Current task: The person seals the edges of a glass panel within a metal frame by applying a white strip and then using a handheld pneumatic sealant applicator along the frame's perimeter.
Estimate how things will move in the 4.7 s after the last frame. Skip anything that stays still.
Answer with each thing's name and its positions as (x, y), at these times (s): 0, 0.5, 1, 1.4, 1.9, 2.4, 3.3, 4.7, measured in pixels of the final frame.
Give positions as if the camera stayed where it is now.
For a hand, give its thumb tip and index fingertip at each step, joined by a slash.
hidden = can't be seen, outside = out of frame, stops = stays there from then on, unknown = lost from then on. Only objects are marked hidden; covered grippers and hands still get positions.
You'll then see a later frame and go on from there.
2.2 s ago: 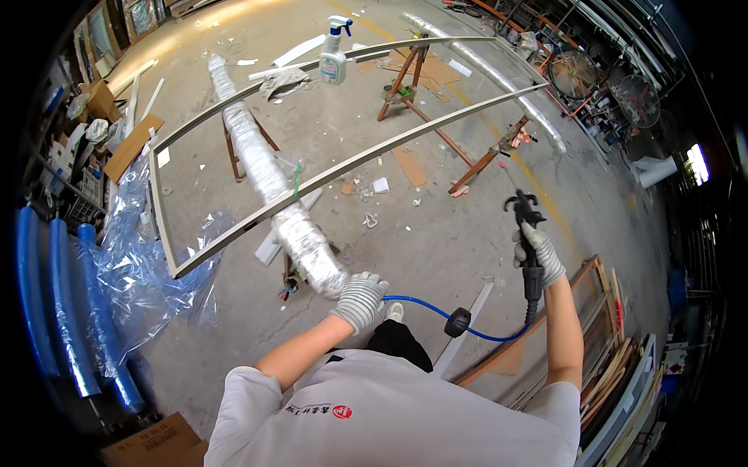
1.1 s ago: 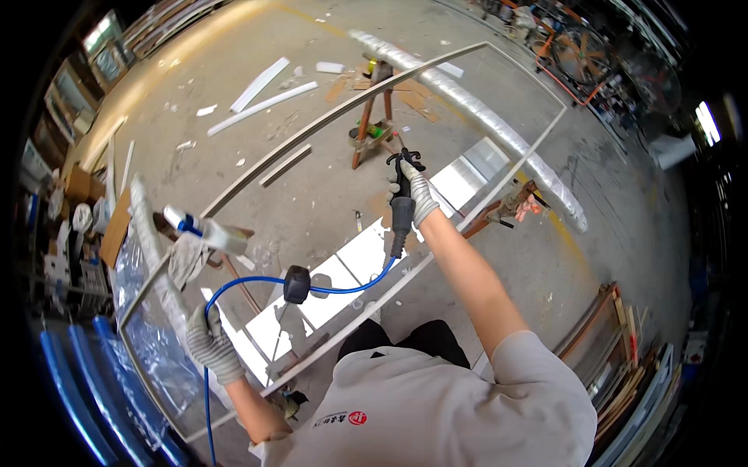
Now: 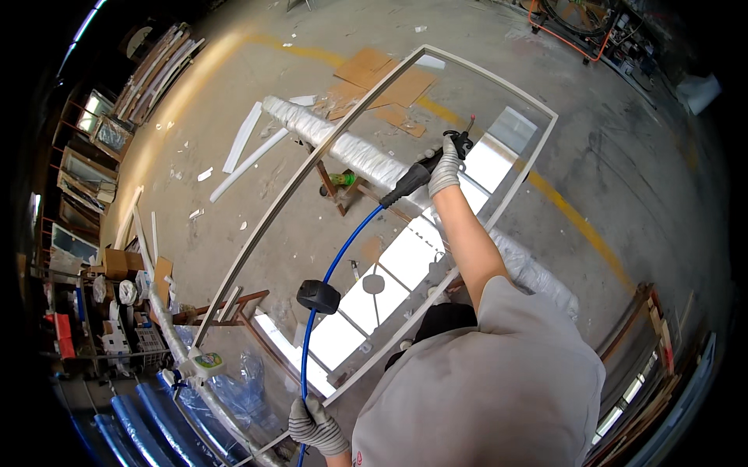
black air gun with blue hose: (430, 166) (504, 146) (376, 226) (370, 271) (340, 443) (353, 463) outside outside
left hand: (305, 397)/(304, 401) (366, 306)/(359, 308) (342, 336)/(344, 343) (394, 354)/(392, 352) (379, 455)/(365, 456) outside outside/(469, 462) outside
right hand: (447, 133)/(437, 147) (525, 129)/(510, 138) (366, 220)/(374, 230) (369, 288)/(392, 276) (362, 455)/(355, 444) (363, 461)/(358, 458) outside outside

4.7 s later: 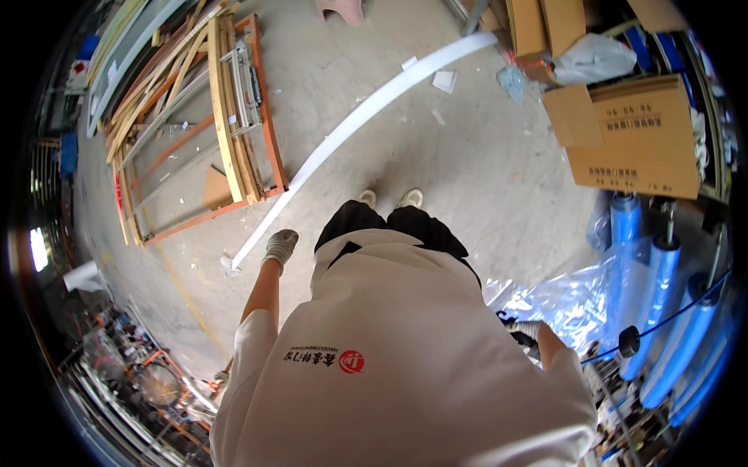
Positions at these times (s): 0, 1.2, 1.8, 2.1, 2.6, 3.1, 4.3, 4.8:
black air gun with blue hose: (520, 333) (594, 96) (602, 65) (620, 114) (572, 79) (561, 31) hidden hidden
left hand: (296, 235)/(295, 236) (332, 131)/(330, 135) (418, 48)/(408, 49) (446, 69)/(438, 69) (506, 61)/(501, 57) (721, 178)/(720, 171) (713, 129)/(710, 128) (727, 159)/(723, 156)
right hand: (505, 305)/(505, 317) (600, 118)/(589, 116) (604, 80)/(612, 81) (608, 121)/(616, 123) (567, 82)/(571, 75) (537, 49)/(537, 45) (589, 174)/(585, 178) (617, 186)/(613, 189)

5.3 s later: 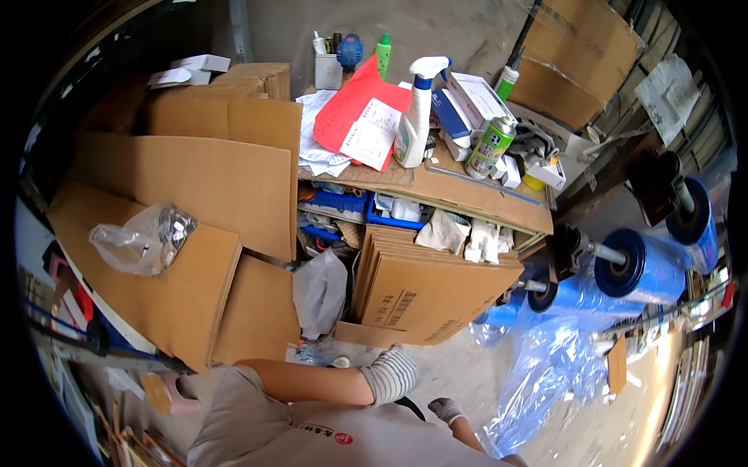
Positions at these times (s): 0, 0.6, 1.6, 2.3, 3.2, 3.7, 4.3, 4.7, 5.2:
left hand: (405, 382)/(395, 379) (369, 423)/(374, 417) outside outside outside outside outside stops
right hand: (428, 406)/(430, 406) outside outside outside unknown

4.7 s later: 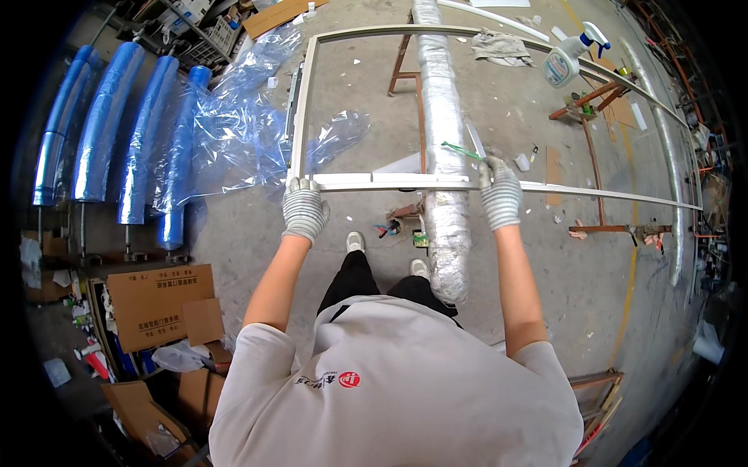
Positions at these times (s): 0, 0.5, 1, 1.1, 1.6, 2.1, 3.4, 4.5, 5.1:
green toothbrush: (460, 151) (450, 142) (334, 89) (344, 81) (328, 68) stops
small metal scraper blade: hidden (472, 147) (360, 106) (361, 104) (328, 75) (328, 76) (329, 52) stops
left hand: (325, 204)/(310, 185) (323, 199)/(322, 178) (339, 117)/(325, 88) (339, 96)/(325, 71) (330, 127)/(319, 95) (329, 122)/(320, 94) (328, 100)/(319, 71) unknown
right hand: (481, 170)/(487, 162) (472, 157)/(477, 157) (359, 104)/(366, 111) (360, 101)/(366, 107) (333, 81)/(337, 79) (335, 79)/(339, 77) (330, 59)/(336, 55) (323, 58)/(326, 58) (325, 57)/(331, 56)

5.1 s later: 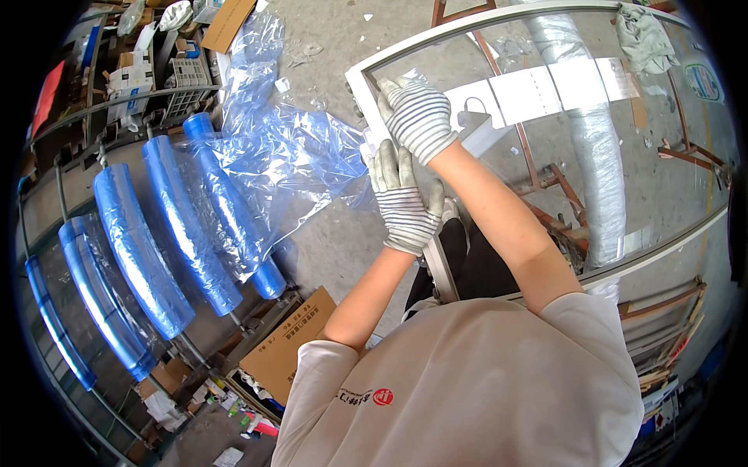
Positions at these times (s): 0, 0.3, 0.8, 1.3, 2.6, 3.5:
small metal scraper blade: (374, 82) (377, 83) (378, 80) (381, 83) (387, 89) (374, 84)

